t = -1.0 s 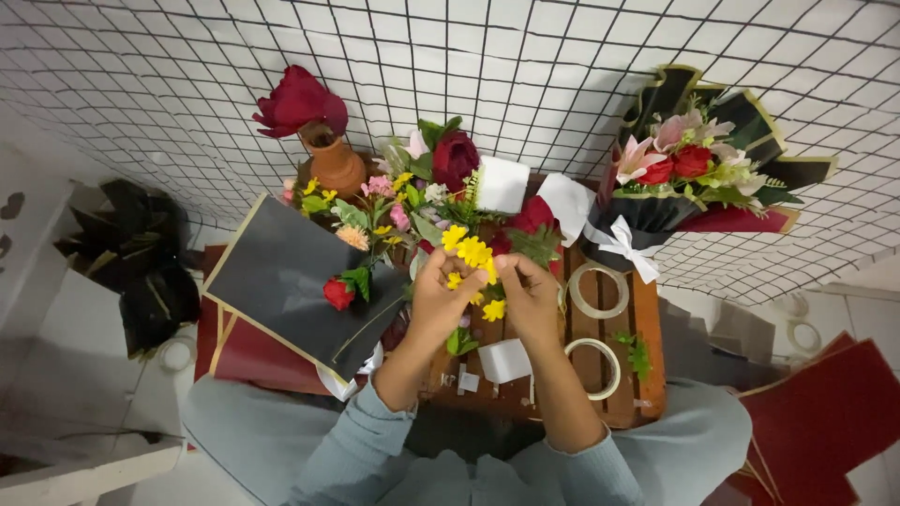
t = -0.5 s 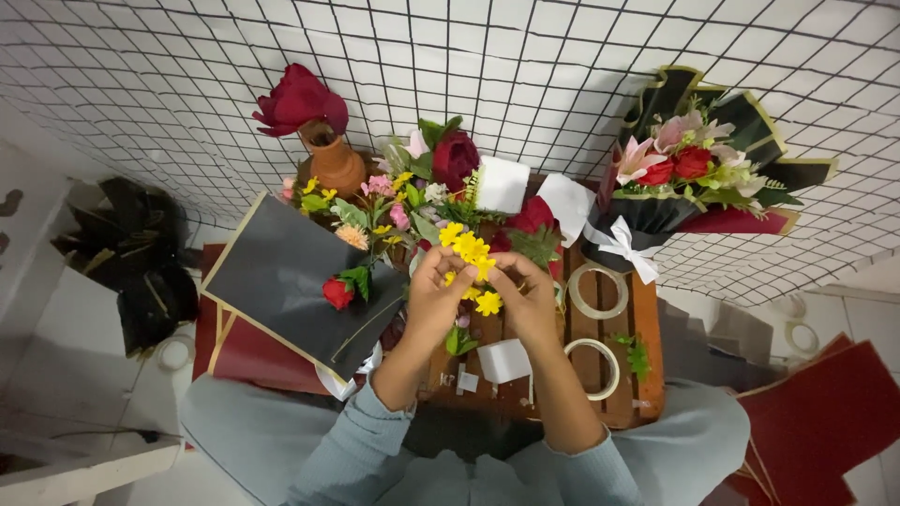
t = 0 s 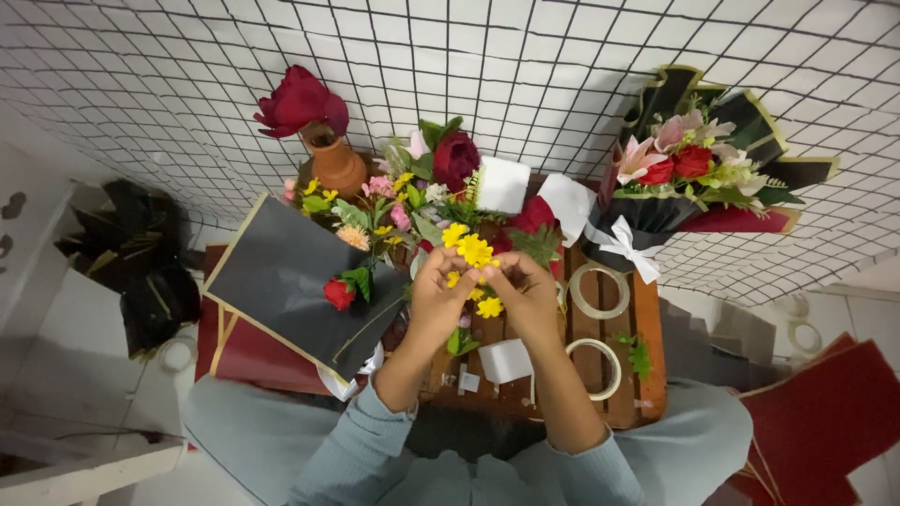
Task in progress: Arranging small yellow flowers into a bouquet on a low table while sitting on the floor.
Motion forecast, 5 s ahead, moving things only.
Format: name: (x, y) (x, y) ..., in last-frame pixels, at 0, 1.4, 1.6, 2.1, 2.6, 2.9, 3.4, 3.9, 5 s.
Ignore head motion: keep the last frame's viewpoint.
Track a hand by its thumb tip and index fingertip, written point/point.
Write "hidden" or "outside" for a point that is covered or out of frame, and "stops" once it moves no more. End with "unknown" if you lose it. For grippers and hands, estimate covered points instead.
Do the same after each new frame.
left hand: (477, 268)/(464, 252) (479, 270)/(467, 257) (471, 271)/(455, 257) (473, 270)/(460, 255) (461, 261)/(450, 262) (493, 285)/(478, 277) (484, 282)/(483, 283) (477, 276)/(478, 278) (473, 275)/(473, 271)
right hand: (487, 269)/(491, 266) (488, 272)/(490, 269) (487, 275)/(488, 264) (484, 279)/(494, 248) (474, 295)/(486, 284) (488, 277)/(490, 285) (491, 273)/(494, 285) (493, 274)/(495, 287) (483, 282)/(487, 286)

